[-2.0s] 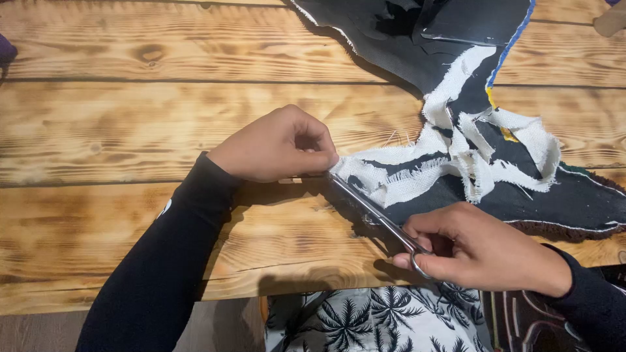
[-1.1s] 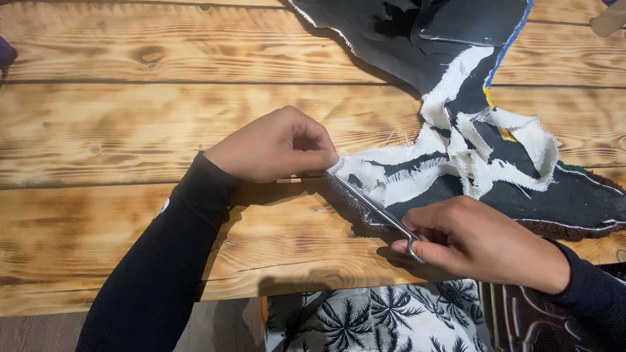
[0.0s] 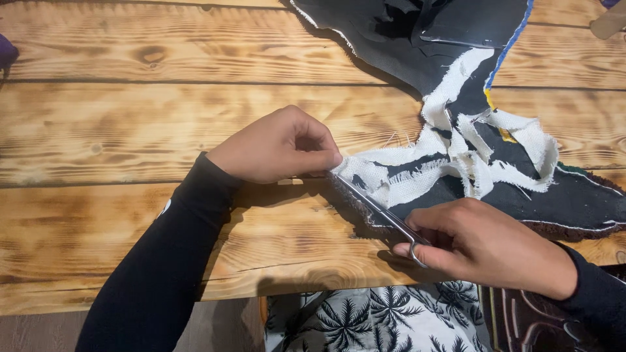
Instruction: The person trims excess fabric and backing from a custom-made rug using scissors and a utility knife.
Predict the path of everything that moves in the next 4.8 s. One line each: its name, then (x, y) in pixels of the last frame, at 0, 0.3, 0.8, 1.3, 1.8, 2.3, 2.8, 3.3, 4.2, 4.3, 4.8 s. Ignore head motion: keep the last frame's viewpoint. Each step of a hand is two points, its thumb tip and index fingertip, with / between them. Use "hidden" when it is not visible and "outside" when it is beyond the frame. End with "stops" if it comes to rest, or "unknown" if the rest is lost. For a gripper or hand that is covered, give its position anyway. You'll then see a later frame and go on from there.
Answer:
metal scissors: (387, 216) (386, 215) (388, 217) (386, 214) (386, 214) (390, 218) (386, 217) (398, 201) (413, 176) (409, 178) (470, 157)
left hand: (338, 161)/(335, 170) (339, 163)/(334, 170) (339, 162)/(337, 170) (340, 169)/(341, 169) (338, 167)/(341, 168) (342, 164)/(340, 170) (343, 169)/(339, 172) (332, 163)/(323, 169) (328, 169)/(322, 171) (330, 165)/(322, 171) (315, 185)/(322, 177)
right hand: (393, 255)/(423, 247) (400, 252)/(422, 245) (398, 259)/(427, 251) (402, 252)/(427, 244) (404, 252)/(433, 245) (401, 260)/(438, 254) (401, 256)/(435, 246) (413, 246)/(437, 243) (414, 216)/(444, 208) (413, 221)/(439, 214) (461, 194)/(477, 195)

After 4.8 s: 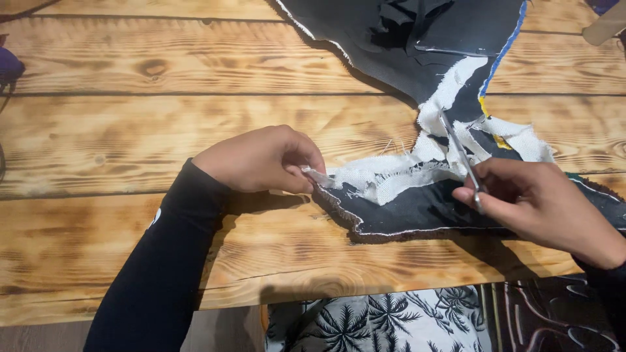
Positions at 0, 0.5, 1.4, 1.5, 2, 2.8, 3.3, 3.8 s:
metal scissors: (464, 159) (506, 147) (448, 140) (445, 144) (444, 159) (436, 143) (437, 137) (440, 136)
white backing fabric strip: (367, 179) (378, 184) (377, 192) (380, 190) (393, 183) (396, 185) stops
left hand: (310, 190)/(318, 182) (327, 184)/(324, 184) (374, 166)/(367, 164) (368, 170)/(365, 170) (376, 177)/(383, 167) (396, 160)/(392, 158) stops
right hand: (456, 196)/(472, 197) (492, 185)/(504, 180) (471, 173)/(469, 155) (473, 174)/(468, 150) (497, 172)/(474, 151) (500, 139)/(490, 123) (504, 120)/(510, 104) (495, 117)/(497, 106)

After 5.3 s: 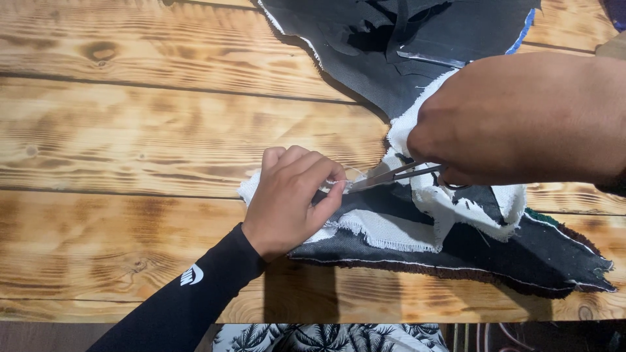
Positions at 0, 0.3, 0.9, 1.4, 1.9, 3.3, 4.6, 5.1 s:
metal scissors: (389, 177) (393, 175) (395, 175) (396, 175) (396, 177) (389, 202) (380, 195) (377, 192)
white backing fabric strip: (338, 221) (338, 221) (339, 219) (341, 218) (340, 218) (326, 215) stops
left hand: (340, 188)/(336, 184) (340, 188)/(336, 184) (341, 188)/(337, 185) (343, 187)/(336, 183) (341, 187)/(335, 185) (317, 202)/(320, 191) (314, 201)/(314, 190) (313, 202)/(314, 195)
right hand: (451, 181)/(459, 149) (446, 170)/(451, 152) (444, 166)/(454, 150) (446, 178)/(455, 155) (446, 178)/(459, 152) (431, 232)/(427, 207) (424, 216)/(412, 194) (427, 217)/(406, 186)

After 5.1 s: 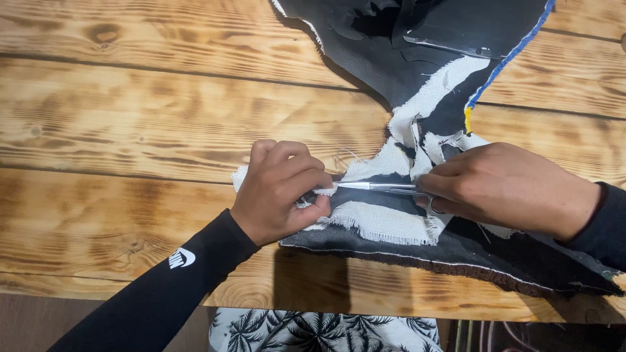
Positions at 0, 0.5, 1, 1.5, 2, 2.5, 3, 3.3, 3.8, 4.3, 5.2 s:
metal scissors: (389, 188) (392, 190) (390, 189) (389, 190) (388, 192) (385, 192) (384, 194) (385, 195) (386, 200) (389, 199) (386, 189)
white backing fabric strip: (333, 209) (335, 210) (335, 210) (333, 209) (332, 208) (331, 209) (333, 210) (333, 209) (332, 213) (329, 198) (327, 197)
left hand: (323, 197)/(324, 189) (324, 199)/(323, 191) (324, 199)/(322, 194) (323, 199)/(321, 194) (323, 199)/(321, 194) (320, 198)/(318, 193) (322, 197)/(318, 194) (321, 195)/(318, 192) (320, 192)/(319, 175) (313, 197)/(309, 193) (310, 195)/(303, 195)
right hand: (441, 216)/(420, 183) (439, 214)/(431, 187) (436, 210)/(430, 187) (448, 207)/(433, 192) (443, 210)/(423, 195) (440, 210)/(431, 197) (428, 218)/(437, 203) (426, 220)/(428, 201) (410, 229)/(429, 213) (415, 225)/(427, 213) (443, 208)/(417, 186)

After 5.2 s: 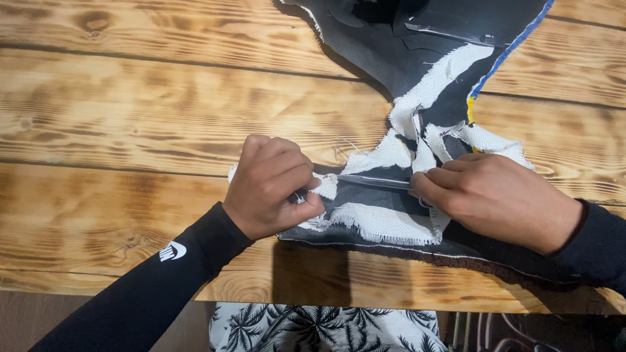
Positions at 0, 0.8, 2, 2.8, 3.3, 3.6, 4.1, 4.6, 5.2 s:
metal scissors: (387, 183) (385, 185) (379, 188) stops
left hand: (310, 189)/(303, 189) (310, 191)/(303, 191) (310, 190)/(301, 191) (308, 189)/(301, 191) (310, 193)/(301, 190) (308, 191)/(300, 189) (305, 193)/(307, 176) (306, 195)/(297, 195) (304, 197)/(299, 194)
right hand: (445, 202)/(419, 179) (434, 204)/(428, 187) (434, 205)/(430, 195) (438, 206)/(421, 189) (428, 206)/(426, 194) (426, 206)/(415, 192) (429, 210)/(428, 197) (434, 206)/(414, 186) (439, 207)/(427, 192)

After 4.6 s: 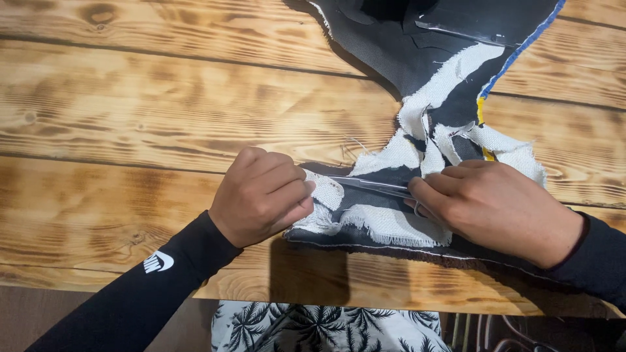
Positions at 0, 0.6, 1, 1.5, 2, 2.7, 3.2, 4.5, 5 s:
right hand: (440, 205)/(419, 185) (444, 206)/(432, 190) (444, 205)/(429, 189) (441, 210)/(410, 181) (439, 214)/(421, 192) (436, 212)/(416, 189) (434, 211)/(419, 192) (425, 214)/(422, 198) (433, 210)/(416, 194)

